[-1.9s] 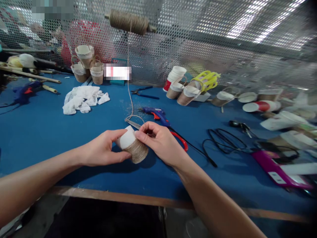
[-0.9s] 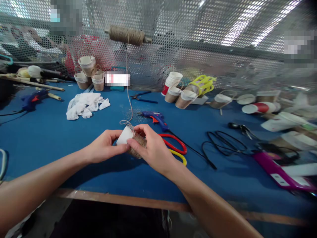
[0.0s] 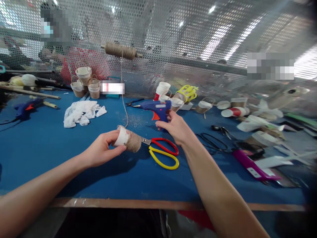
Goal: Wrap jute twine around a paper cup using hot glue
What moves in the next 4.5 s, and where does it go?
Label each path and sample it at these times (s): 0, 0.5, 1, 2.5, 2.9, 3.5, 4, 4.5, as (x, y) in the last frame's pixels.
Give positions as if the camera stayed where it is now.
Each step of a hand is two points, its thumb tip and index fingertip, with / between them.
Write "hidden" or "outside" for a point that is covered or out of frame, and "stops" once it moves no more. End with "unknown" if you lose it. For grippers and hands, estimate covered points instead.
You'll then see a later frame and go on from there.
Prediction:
twine-wrapped white paper cup: (128, 139) (125, 133) (122, 133) (122, 134) (124, 134) (126, 135) stops
blue hot glue gun: (158, 109) (160, 134) (159, 139) (157, 143) (163, 140) (166, 138) stops
left hand: (126, 147)/(130, 144) (122, 140)/(126, 135) (124, 140)/(130, 137) (123, 141)/(127, 140) (123, 142)/(129, 139) (123, 145)/(131, 141) stops
right hand: (154, 121)/(156, 117) (149, 142)/(151, 145) (148, 146)/(151, 148) (149, 147)/(154, 150) (150, 147)/(154, 148) (155, 145)/(159, 150) stops

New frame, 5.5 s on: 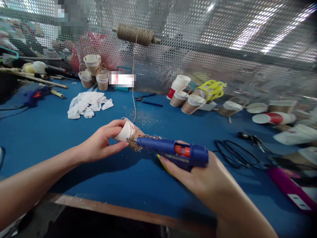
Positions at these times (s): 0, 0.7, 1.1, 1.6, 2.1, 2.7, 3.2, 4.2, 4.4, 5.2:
twine-wrapped white paper cup: (129, 134) (129, 135) (130, 135) (133, 139) (134, 139) (133, 138) (133, 138) (130, 132) (131, 137) (137, 149)
blue hot glue gun: (174, 151) (176, 150) (179, 148) (181, 141) (183, 140) (183, 142) (183, 140) (162, 120) stops
left hand: (127, 142)/(133, 142) (127, 143)/(131, 141) (126, 144)/(133, 142) (126, 147)/(133, 145) (127, 148)/(132, 147) (126, 148)/(134, 145) (126, 147)/(134, 144) (125, 140)/(129, 138) (126, 143)/(127, 145) (129, 156)/(132, 156)
right hand: (161, 155)/(164, 158) (161, 155)/(166, 157) (163, 153)/(166, 156) (168, 146)/(175, 156) (168, 146)/(172, 158) (168, 149)/(172, 159) (167, 147)/(168, 151) (162, 120)/(166, 127) (144, 118)/(146, 124) (144, 130)/(144, 125)

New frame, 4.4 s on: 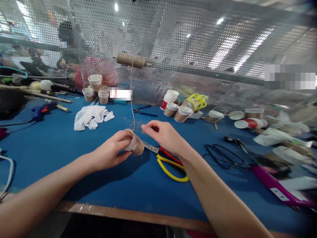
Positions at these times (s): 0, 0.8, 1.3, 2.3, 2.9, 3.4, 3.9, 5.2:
twine-wrapped white paper cup: (134, 144) (141, 154) (141, 155) (141, 158) (142, 158) (135, 138) (129, 148) (134, 137)
strand of jute twine: (134, 118) (135, 123) (139, 125) (138, 123) (138, 120) (132, 112) stops
crumpled white cloth: (90, 117) (90, 117) (90, 117) (90, 117) (90, 117) (90, 117) (95, 115) (95, 126)
left hand: (130, 150)/(131, 152) (135, 161)/(137, 161) (136, 161)/(138, 161) (134, 166)/(139, 165) (135, 166)/(141, 164) (131, 147)/(132, 145) (97, 119)/(97, 120) (85, 117)/(84, 116)
right hand: (144, 127)/(146, 133) (146, 137)/(146, 133) (151, 138)/(148, 135) (147, 140)/(144, 139) (143, 141)/(140, 139) (145, 139)/(137, 134) (133, 156)/(133, 140) (138, 145)/(139, 134)

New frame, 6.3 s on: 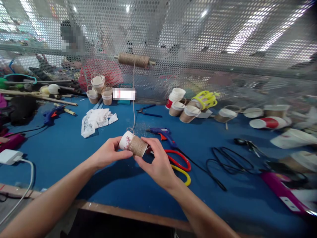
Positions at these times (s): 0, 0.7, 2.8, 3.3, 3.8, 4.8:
twine-wrapped white paper cup: (133, 144) (137, 160) (134, 147) (134, 147) (131, 144) (135, 148)
left hand: (134, 154)/(134, 145) (131, 169)/(133, 171) (135, 156)/(135, 151) (134, 156)/(135, 151) (131, 152)/(132, 148) (134, 154)/(136, 150)
right hand: (136, 155)/(141, 139) (139, 144)/(138, 145) unknown

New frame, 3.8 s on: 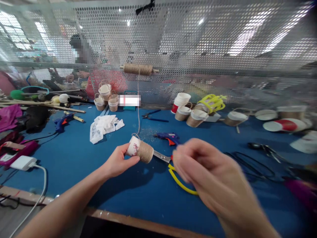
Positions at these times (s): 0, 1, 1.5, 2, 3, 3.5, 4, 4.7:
blue hot glue gun: (169, 138) (169, 138) (172, 139) (178, 130) (178, 159) (175, 163) (175, 163) (180, 162)
left hand: (141, 158)/(141, 153) (143, 159)/(145, 156) (143, 161)/(144, 160) (140, 157)/(141, 158) stops

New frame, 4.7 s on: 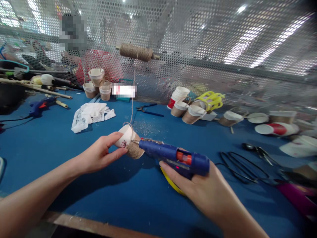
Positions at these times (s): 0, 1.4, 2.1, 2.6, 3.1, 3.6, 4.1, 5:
twine-wrapped white paper cup: (130, 141) (133, 145) (135, 147) (134, 147) (133, 146) (131, 143) (134, 145) (134, 146)
blue hot glue gun: (176, 157) (185, 152) (188, 146) (188, 147) (186, 151) (178, 158) (186, 151) (185, 150)
left hand: (126, 149)/(128, 150) (124, 152)/(135, 148) stops
right hand: (161, 162)/(164, 164) (168, 159)/(183, 177) (170, 155)/(195, 181) (170, 156)/(193, 179) (168, 160)/(173, 169) (161, 166)/(166, 173) (168, 158)/(176, 171) (168, 157)/(189, 180)

